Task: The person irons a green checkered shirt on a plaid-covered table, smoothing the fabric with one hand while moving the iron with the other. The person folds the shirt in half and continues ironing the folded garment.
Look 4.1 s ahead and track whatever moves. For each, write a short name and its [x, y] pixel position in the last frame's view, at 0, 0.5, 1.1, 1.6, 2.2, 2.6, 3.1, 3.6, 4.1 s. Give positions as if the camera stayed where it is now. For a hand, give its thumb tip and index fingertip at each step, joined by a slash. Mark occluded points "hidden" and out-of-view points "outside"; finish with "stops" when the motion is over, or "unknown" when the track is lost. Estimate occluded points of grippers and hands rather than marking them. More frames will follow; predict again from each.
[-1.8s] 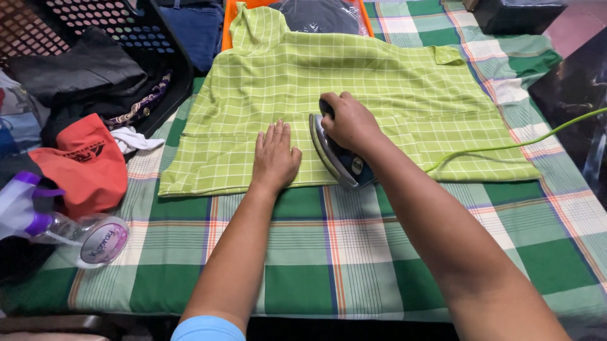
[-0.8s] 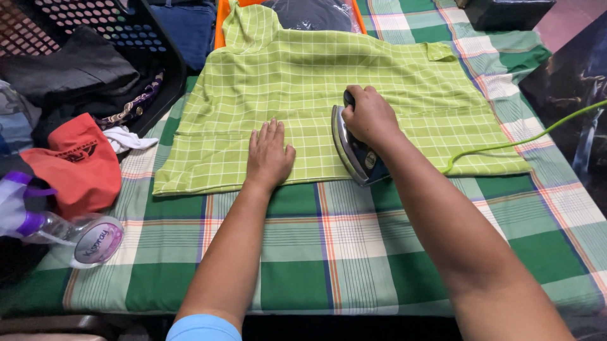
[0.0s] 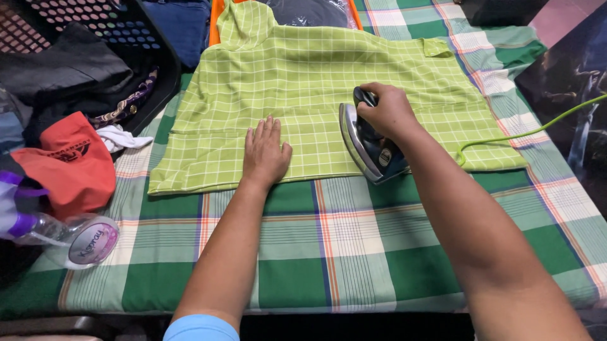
black and silver clothes iron: [372, 141] [376, 141] [386, 144] [393, 147] [411, 139] [401, 142] [403, 145] [420, 161] [412, 137]
left hand: [287, 146]/[278, 123] [287, 146]/[278, 123] [288, 146]/[279, 123] [316, 138]/[304, 117] [353, 131]/[344, 111] [353, 131]/[344, 111] [354, 133]/[344, 113] [354, 134]/[343, 112] [370, 139]/[358, 116]
right hand: [363, 104]/[364, 87] [367, 106]/[370, 91] [376, 111]/[378, 94] [382, 115]/[383, 101] [407, 105]/[413, 90] [393, 107]/[397, 90] [396, 112]/[400, 99] [414, 128]/[416, 112] [406, 103]/[411, 91]

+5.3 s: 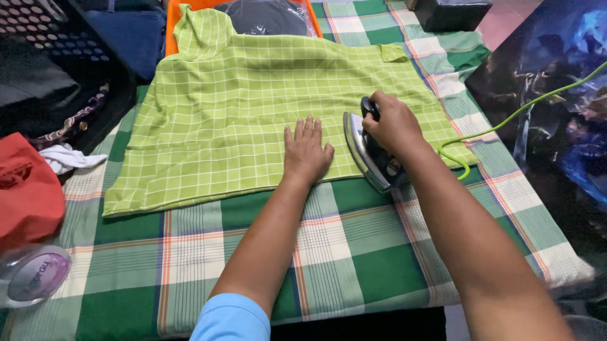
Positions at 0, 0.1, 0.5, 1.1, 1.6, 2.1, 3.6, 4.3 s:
black and silver clothes iron: [375, 150] [381, 150] [387, 166] [384, 147] [379, 146] [378, 144] [408, 153] [386, 144]
left hand: [330, 147]/[319, 124] [330, 147]/[319, 124] [330, 147]/[319, 124] [331, 147]/[320, 124] [331, 147]/[319, 124] [330, 146]/[319, 124] [341, 143]/[320, 123] [358, 158]/[341, 129]
right hand: [370, 118]/[374, 106] [373, 118]/[377, 108] [384, 136]/[385, 122] [374, 114]/[377, 99] [370, 121]/[371, 104] [365, 117]/[363, 101] [388, 141]/[385, 122] [379, 114]/[384, 100]

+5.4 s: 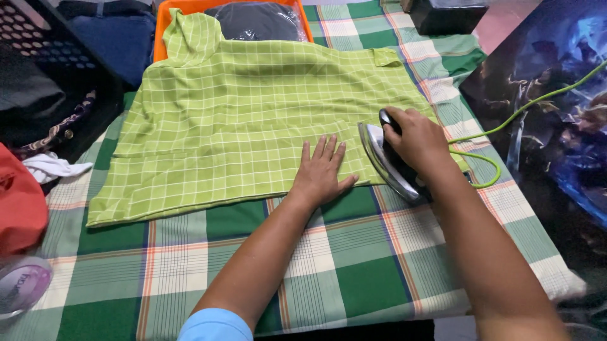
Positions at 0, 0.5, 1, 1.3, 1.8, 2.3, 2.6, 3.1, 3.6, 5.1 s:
black and silver clothes iron: [396, 159] [413, 157] [418, 161] [434, 160] [438, 153] [443, 151] [441, 155] [383, 158] [444, 223] [523, 214]
green checkered shirt: [270, 115] [270, 115] [270, 115] [270, 115] [270, 115] [270, 115] [270, 115] [270, 115] [270, 115] [286, 121]
left hand: [357, 178]/[344, 145] [381, 159]/[369, 136] [384, 161]/[368, 136] [383, 161]/[367, 136] [383, 161]/[366, 135] [382, 161]/[367, 136] [363, 153]/[355, 125] [324, 179]/[304, 155] [322, 182]/[305, 158] [131, 212]/[134, 193]
right hand: [388, 126]/[390, 111] [412, 123]/[416, 108] [418, 123]/[420, 108] [436, 123]/[441, 107] [446, 115]/[450, 102] [451, 114]/[455, 102] [449, 124]/[454, 108] [386, 128]/[389, 116] [451, 196]/[455, 177] [438, 178]/[435, 165]

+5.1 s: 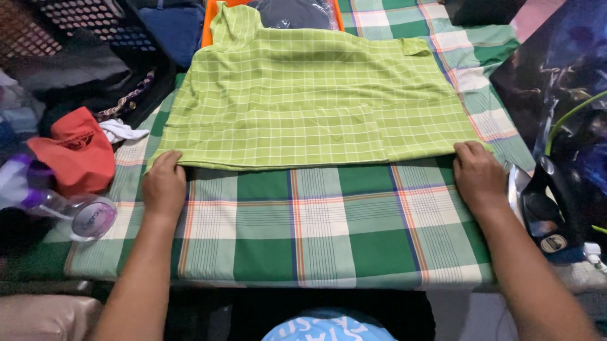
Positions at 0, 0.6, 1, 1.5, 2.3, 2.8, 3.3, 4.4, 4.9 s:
green checkered shirt: [316, 99] [317, 101] [320, 116] [320, 130] [320, 139] [320, 144] [334, 161] [321, 147] [319, 145]
left hand: [180, 169]/[182, 153] [177, 175]/[182, 159] [165, 199]/[171, 180] [172, 222]/[175, 200] [167, 247]/[156, 227] [198, 112]/[192, 106] [222, 48]/[213, 38] [166, 12]/[164, 15] [169, 24]/[173, 32]
right hand: [459, 159]/[457, 147] [464, 164]/[459, 149] [477, 184]/[473, 166] [474, 199]/[471, 179] [496, 204]/[491, 176] [424, 99]/[428, 99] [428, 63]/[423, 61] [436, 87]/[438, 89] [443, 68]/[442, 66]

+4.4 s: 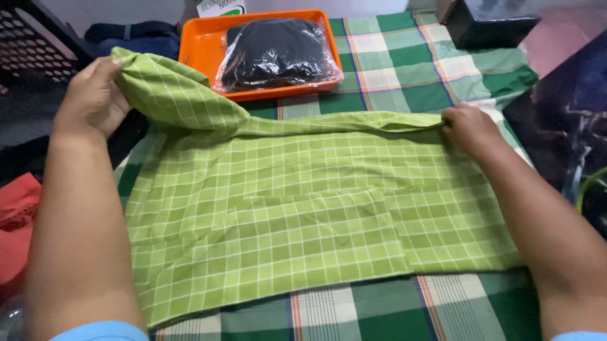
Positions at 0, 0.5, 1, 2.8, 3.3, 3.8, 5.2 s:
green checkered shirt: [318, 197] [314, 196] [306, 210] [321, 181] [310, 223] [306, 221] [314, 211]
left hand: [119, 59]/[116, 64] [123, 76]/[129, 84] [43, 105]/[39, 81] unknown
right hand: [446, 125]/[447, 126] [453, 104]/[451, 101] [471, 113]/[475, 117] [477, 101]/[490, 115] [462, 172]/[462, 164] [470, 187]/[464, 169] [435, 146]/[449, 129]

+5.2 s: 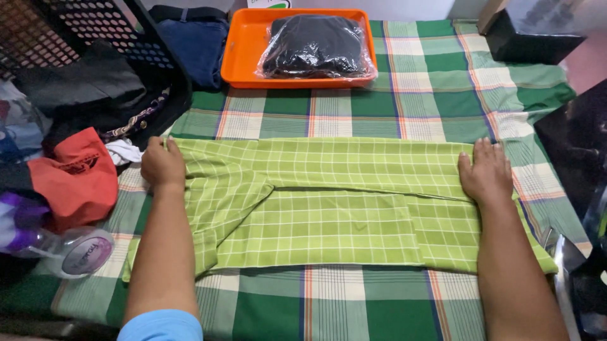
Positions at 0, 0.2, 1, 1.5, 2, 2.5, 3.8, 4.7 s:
left hand: [168, 139]/[165, 144] [172, 141]/[160, 145] [241, 142]/[234, 145] [243, 159]/[206, 145] [233, 156]/[205, 141] [236, 156]/[209, 144] [198, 129]/[180, 123] [338, 182]/[318, 156]
right hand: [464, 153]/[480, 139] [465, 153]/[481, 139] [428, 156]/[437, 141] [453, 156]/[467, 140] [457, 154]/[468, 136] [392, 171]/[396, 153] [393, 169]/[396, 148] [548, 221]/[586, 205]

